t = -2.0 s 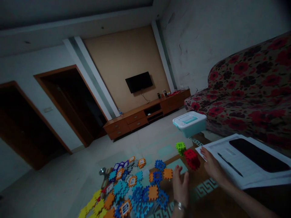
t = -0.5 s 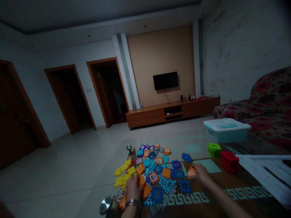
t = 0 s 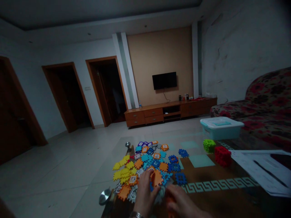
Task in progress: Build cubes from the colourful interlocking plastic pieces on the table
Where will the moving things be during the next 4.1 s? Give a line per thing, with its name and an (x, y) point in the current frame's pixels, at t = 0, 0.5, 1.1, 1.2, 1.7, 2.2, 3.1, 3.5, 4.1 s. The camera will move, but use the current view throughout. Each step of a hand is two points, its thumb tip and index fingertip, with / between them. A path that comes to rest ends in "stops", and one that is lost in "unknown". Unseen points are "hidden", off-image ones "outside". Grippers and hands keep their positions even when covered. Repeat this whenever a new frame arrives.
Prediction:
orange interlocking piece stack: (182, 179) (173, 201) stops
orange square piece: hidden hidden hidden (173, 158) (176, 157) (177, 159) (179, 164) (177, 171) (169, 195)
orange square piece: (139, 163) (139, 163) (139, 163) (140, 162) (141, 163) (172, 199) hidden hidden hidden
orange square piece: (125, 192) (125, 192) (125, 192) (125, 192) (125, 192) (125, 192) (122, 193) (129, 186) hidden
right hand: (172, 205)/(166, 198) (181, 172)/(176, 167) (176, 167)/(175, 165) (176, 169)/(175, 166) (174, 161)/(174, 160) unknown

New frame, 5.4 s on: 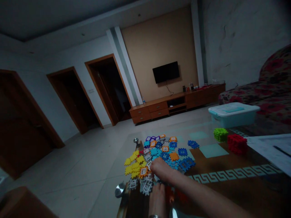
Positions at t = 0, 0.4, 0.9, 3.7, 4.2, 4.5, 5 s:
orange square piece: (174, 156) (174, 156) (174, 156) (171, 156) (176, 155) (184, 182) hidden
orange square piece: hidden (170, 191) (180, 182) hidden hidden hidden hidden
orange square piece: (151, 171) (178, 175) hidden hidden hidden hidden hidden
left hand: (166, 204)/(165, 189) (167, 198)/(167, 187) (178, 189)/(177, 177) unknown
right hand: (154, 171)/(153, 173) (180, 172)/(175, 168) (188, 174)/(182, 171) (176, 156)/(172, 155) (178, 153)/(174, 152) (184, 178)/(179, 176) (170, 167)/(166, 168)

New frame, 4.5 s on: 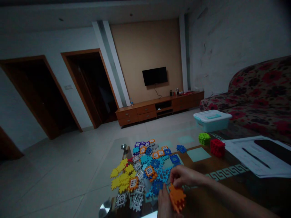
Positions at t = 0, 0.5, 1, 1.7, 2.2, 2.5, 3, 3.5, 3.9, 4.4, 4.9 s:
orange interlocking piece stack: (178, 200) (178, 200) (178, 200) (178, 200) (177, 195) (179, 195) (181, 195) (181, 192) stops
orange square piece: (153, 177) (153, 177) (161, 181) (174, 189) hidden hidden hidden hidden hidden hidden hidden
left hand: outside/(164, 185) (164, 196)/(160, 186) (163, 203)/(159, 189) (151, 196)/(155, 184) (180, 209)/(167, 180) (178, 213)/(172, 180) (176, 203)/(172, 180) (178, 207)/(174, 182) (177, 200)/(175, 182) (178, 204)/(172, 181) unknown
right hand: (176, 187)/(171, 186) (161, 176)/(158, 178) unknown

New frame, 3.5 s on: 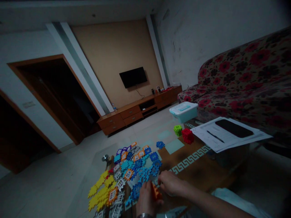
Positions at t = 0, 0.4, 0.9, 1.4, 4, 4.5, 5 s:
orange interlocking piece stack: (156, 191) (156, 192) (155, 191) (154, 191) (170, 137) stops
left hand: (155, 207)/(153, 183) (155, 199)/(154, 182) (155, 203)/(151, 182) unknown
right hand: (163, 186)/(159, 187) (163, 196)/(159, 193) (161, 196)/(156, 191) (166, 197)/(162, 192) (172, 156)/(166, 156) (167, 163)/(163, 167) (161, 185)/(153, 183)

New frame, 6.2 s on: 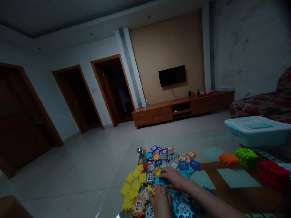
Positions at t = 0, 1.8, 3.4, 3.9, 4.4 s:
light blue interlocking pieces: (160, 181) (191, 197) outside outside outside
right hand: (169, 189)/(159, 181) (196, 198)/(192, 195) outside/(195, 208) outside/(215, 209) (221, 215)/(214, 215)

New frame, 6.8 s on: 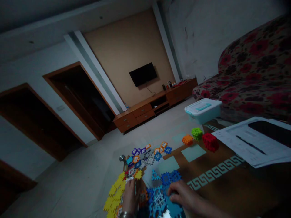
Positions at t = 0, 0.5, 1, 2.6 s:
light blue interlocking pieces: (175, 206) (174, 203) (174, 199) (179, 212)
purple window piece: hidden hidden (133, 163) (144, 181)
right hand: (175, 202)/(168, 198) (178, 195)/(172, 191) (176, 193)/(171, 192) (184, 209)/(180, 213)

